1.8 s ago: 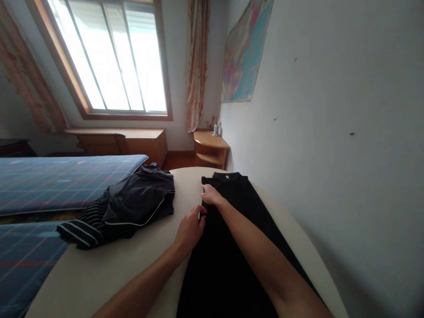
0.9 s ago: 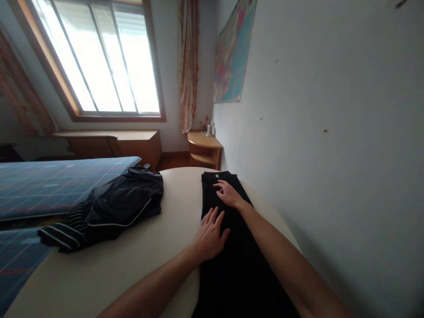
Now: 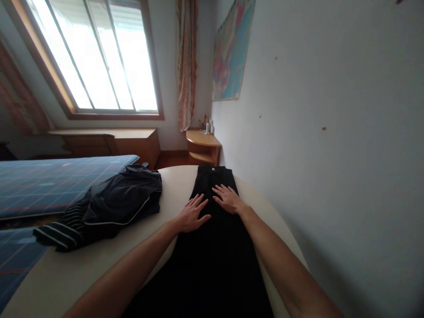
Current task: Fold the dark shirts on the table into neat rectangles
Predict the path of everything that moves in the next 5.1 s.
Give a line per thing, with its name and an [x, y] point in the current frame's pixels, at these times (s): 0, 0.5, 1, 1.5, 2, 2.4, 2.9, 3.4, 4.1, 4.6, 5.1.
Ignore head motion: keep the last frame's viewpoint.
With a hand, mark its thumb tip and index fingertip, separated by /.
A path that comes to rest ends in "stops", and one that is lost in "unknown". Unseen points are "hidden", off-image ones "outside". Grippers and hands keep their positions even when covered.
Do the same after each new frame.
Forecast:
plain black shirt: [216, 223] [215, 228] [213, 232] [213, 233] [217, 234] [217, 235] [217, 234] [217, 234] [217, 242] [220, 240] [215, 232]
left hand: [211, 217]/[209, 201] [185, 267]/[193, 240] [179, 295]/[192, 279] [184, 308]/[199, 293] outside/[221, 310] outside outside outside outside [203, 261]/[212, 232] [202, 258]/[212, 229]
right hand: [213, 198]/[211, 189] [216, 202]/[210, 195] [217, 202]/[212, 204] [218, 205]/[209, 200] [217, 202]/[212, 198] [218, 201]/[213, 198] [219, 201]/[213, 197] [220, 200]/[214, 196] [216, 205]/[214, 205] [209, 199]/[212, 205] [196, 177]/[196, 171]

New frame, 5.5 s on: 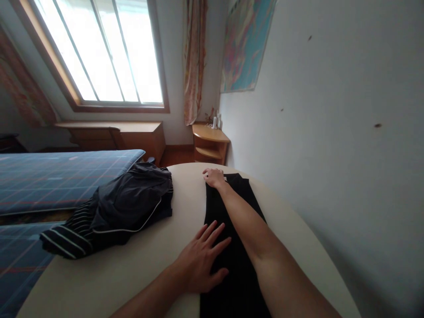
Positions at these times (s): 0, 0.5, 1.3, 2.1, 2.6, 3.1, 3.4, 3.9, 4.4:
plain black shirt: [233, 238] [233, 240] [234, 242] [239, 253] [230, 242] [232, 241] [232, 244] [230, 248] [227, 243]
left hand: [223, 276]/[233, 239] [223, 275]/[232, 240] [223, 276]/[232, 239] [227, 269]/[229, 235] [217, 241]/[219, 215] [236, 292]/[241, 253] [238, 309]/[243, 263] [237, 299]/[237, 255] [230, 287]/[233, 249]
right hand: [204, 175]/[204, 173] [208, 177]/[205, 175] [201, 189]/[203, 181] [233, 218]/[236, 202] [223, 209]/[226, 195] [230, 207]/[225, 200] [229, 211]/[229, 200] [221, 218]/[226, 202] [221, 215]/[222, 203]

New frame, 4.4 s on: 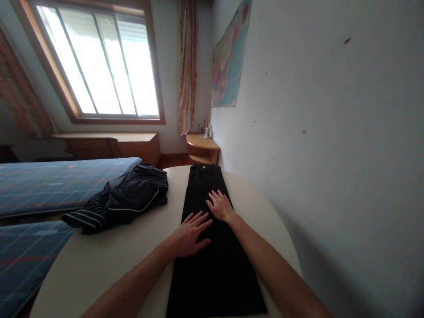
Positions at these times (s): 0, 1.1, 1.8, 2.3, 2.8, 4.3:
left hand: [210, 243]/[214, 221] [216, 298]/[221, 301] outside/[215, 311] outside/[216, 310] outside/[214, 315] [181, 286]/[193, 288]
right hand: [207, 201]/[209, 193] [215, 232]/[209, 228] [215, 234]/[215, 231] [221, 263]/[220, 260] outside/[225, 310] [231, 293]/[218, 281]

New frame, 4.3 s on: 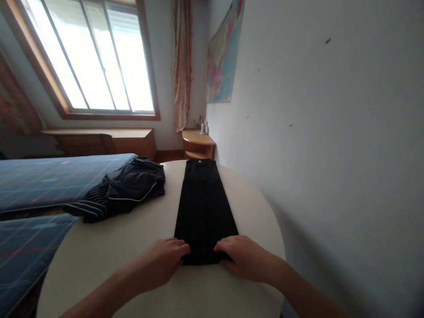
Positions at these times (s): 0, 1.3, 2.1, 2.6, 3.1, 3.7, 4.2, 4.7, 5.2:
plain black shirt: [204, 203] [202, 201] [198, 214] [199, 215] [202, 236] [201, 232] [203, 238] [204, 236] [204, 232]
left hand: [180, 259]/[190, 260] [185, 207]/[193, 201] [188, 204]/[190, 202] [186, 208]/[189, 205] [186, 238]/[190, 235] [188, 194]/[191, 193] [188, 210]/[191, 209] [189, 192]/[189, 191] [184, 187]/[186, 184]
right hand: [223, 263]/[212, 254] [210, 206]/[209, 202] [204, 202]/[202, 200] [207, 205]/[204, 202] [211, 235]/[209, 232] [209, 193]/[207, 192] [210, 210]/[207, 208] [210, 192]/[208, 191] [211, 187]/[209, 185]

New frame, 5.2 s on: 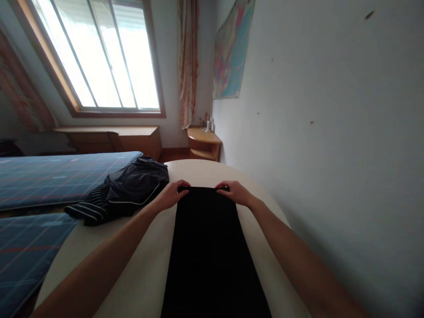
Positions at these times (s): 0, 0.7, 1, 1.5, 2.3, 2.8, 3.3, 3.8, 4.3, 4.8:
plain black shirt: [209, 242] [210, 241] [209, 242] [210, 230] [210, 210] [208, 202] [214, 212] [214, 214] stops
left hand: [188, 192]/[190, 188] [184, 192]/[183, 187] [195, 206]/[194, 194] [226, 256]/[223, 226] [211, 248]/[222, 226] [202, 229]/[212, 218] [213, 268]/[222, 239] [206, 231]/[209, 213] [208, 237]/[217, 220] [209, 245]/[226, 235]
right hand: [217, 192]/[215, 189] [223, 190]/[221, 184] [213, 198]/[209, 191] [220, 198]/[220, 192] [238, 197]/[244, 198] [219, 197]/[219, 188] [212, 201]/[214, 193] [217, 201]/[221, 192] [232, 195]/[240, 188] [240, 195]/[247, 195]

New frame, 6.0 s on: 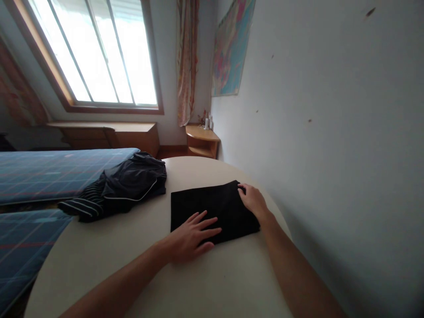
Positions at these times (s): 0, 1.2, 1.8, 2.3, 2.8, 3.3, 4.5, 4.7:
plain black shirt: [211, 213] [212, 215] [213, 216] [213, 214] [202, 217] [197, 218] stops
left hand: [212, 247]/[222, 229] [217, 211]/[212, 191] [226, 242]/[223, 207] [181, 212]/[184, 205] [177, 211]/[182, 206] [168, 200]/[173, 193] [175, 205]/[180, 198] [173, 204]/[178, 196]
right hand: [240, 189]/[238, 185] [240, 189]/[238, 184] [241, 190]/[238, 185] [237, 182]/[235, 178] [208, 176]/[204, 175] [171, 205]/[169, 206] [168, 246]/[172, 213] [169, 244]/[173, 213]

